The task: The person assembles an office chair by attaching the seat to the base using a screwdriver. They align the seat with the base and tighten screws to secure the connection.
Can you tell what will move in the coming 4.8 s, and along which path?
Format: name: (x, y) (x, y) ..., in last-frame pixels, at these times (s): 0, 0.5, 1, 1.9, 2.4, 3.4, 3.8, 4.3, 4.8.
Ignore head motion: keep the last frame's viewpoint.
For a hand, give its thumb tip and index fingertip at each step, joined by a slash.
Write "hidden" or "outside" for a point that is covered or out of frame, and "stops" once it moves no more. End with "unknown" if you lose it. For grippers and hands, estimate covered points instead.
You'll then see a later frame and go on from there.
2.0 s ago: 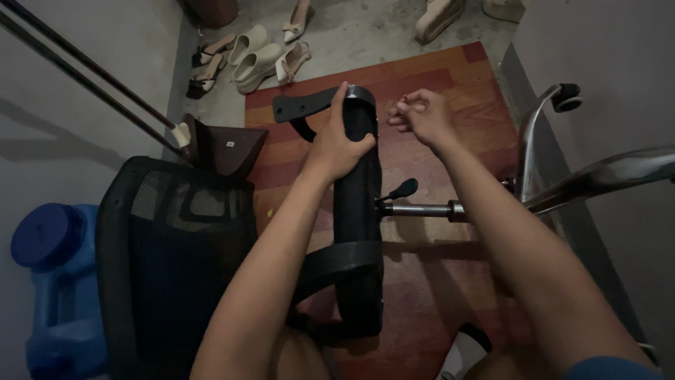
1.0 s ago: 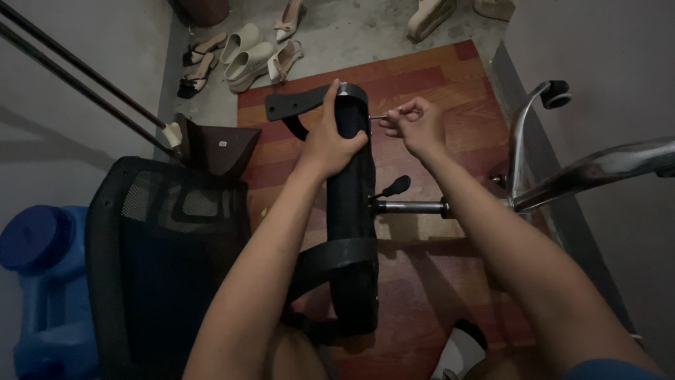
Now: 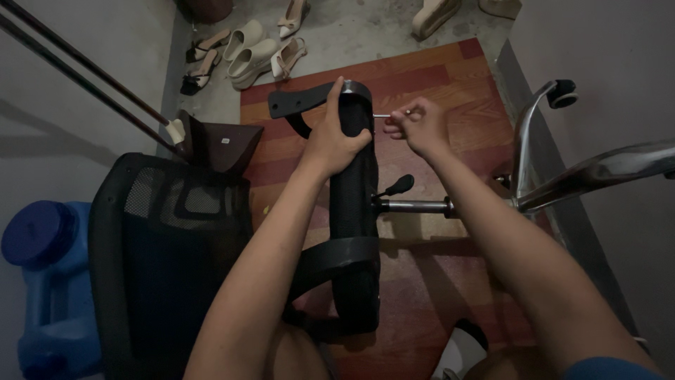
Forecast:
right hand: (396, 111)/(402, 113) (408, 106)/(397, 115) (405, 118)/(400, 119) (404, 107)/(396, 109) (405, 127)/(402, 126) (403, 112)/(394, 109) (404, 117)/(399, 107) (404, 117)/(397, 117) (404, 110)/(399, 113)

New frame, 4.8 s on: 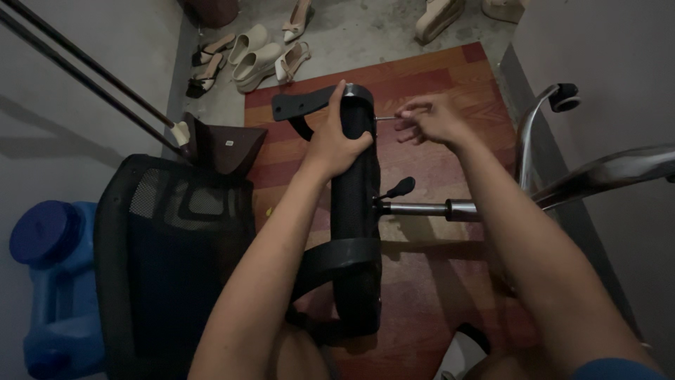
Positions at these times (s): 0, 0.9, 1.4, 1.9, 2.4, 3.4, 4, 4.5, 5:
right hand: (408, 112)/(402, 115) (412, 124)/(403, 126) (404, 115)/(399, 113) (403, 115)/(396, 114) (409, 124)/(404, 122) (408, 114)/(397, 116) (397, 127)/(384, 119) (380, 119)/(383, 119) (378, 110)/(377, 121)

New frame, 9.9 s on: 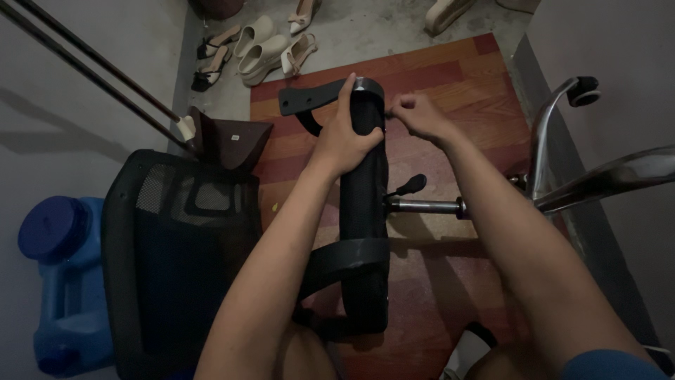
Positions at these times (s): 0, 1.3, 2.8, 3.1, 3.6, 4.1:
black office chair seat with chrome base: (367, 202) (374, 191) (374, 191) (374, 191) (364, 207) (375, 212)
small metal screwdriver (hex key): hidden (468, 117) hidden hidden hidden (394, 258)
left hand: (378, 135)/(349, 71) (440, 127)/(423, 93) (492, 271)/(532, 231) (454, 231)/(466, 199) (380, 221)/(341, 148) (375, 228)/(375, 176)
right hand: (389, 105)/(390, 117) (476, 115)/(480, 113) (622, 227)/(598, 223) (535, 223)/(513, 216) (409, 190)/(410, 188) (408, 262)/(405, 263)

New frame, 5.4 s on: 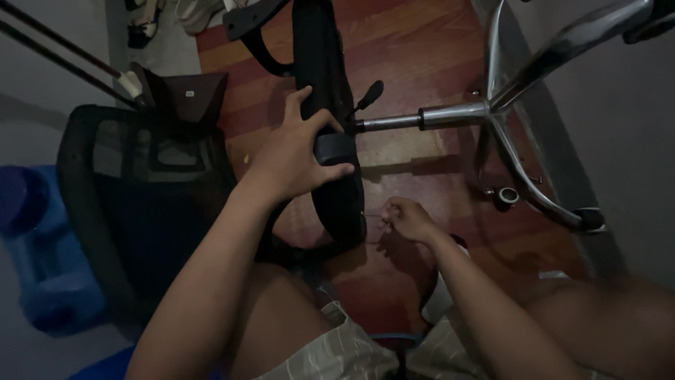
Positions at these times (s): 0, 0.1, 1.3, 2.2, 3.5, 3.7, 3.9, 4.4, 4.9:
black office chair seat with chrome base: (337, 131) (339, 132) (338, 131) (335, 118) (329, 95) (328, 92) stops
small metal screwdriver (hex key): (376, 216) (375, 215) (375, 213) hidden hidden (373, 153) (362, 170) stops
left hand: (348, 174)/(333, 131) (348, 173)/(333, 132) (345, 188)/(339, 132) (344, 159)/(321, 86) (327, 112)/(311, 47) (332, 118)/(312, 49) (335, 124)/(312, 50) stops
right hand: (387, 213)/(385, 217) (386, 214)/(385, 219) (385, 211)/(383, 215) (480, 143)/(507, 138) (430, 120)/(447, 111) (382, 150)/(383, 150) (368, 168)/(368, 171) (366, 170)/(364, 173) (362, 170)/(361, 174)

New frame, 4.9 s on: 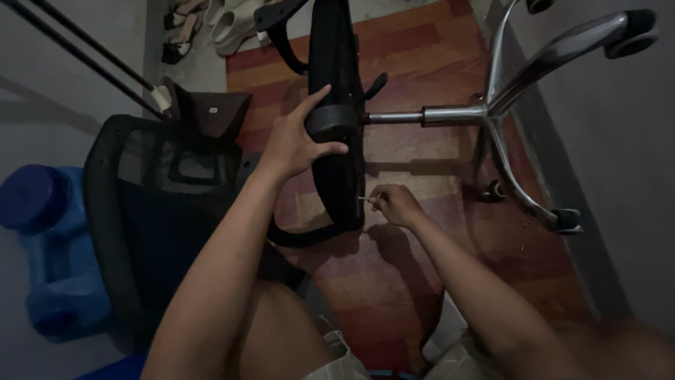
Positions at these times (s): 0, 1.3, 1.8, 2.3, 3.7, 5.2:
right hand: (372, 198)/(371, 202) (376, 193)/(392, 201) (387, 200)/(390, 204) (386, 188)/(393, 195) (380, 189)/(385, 201) (376, 199)/(374, 199)

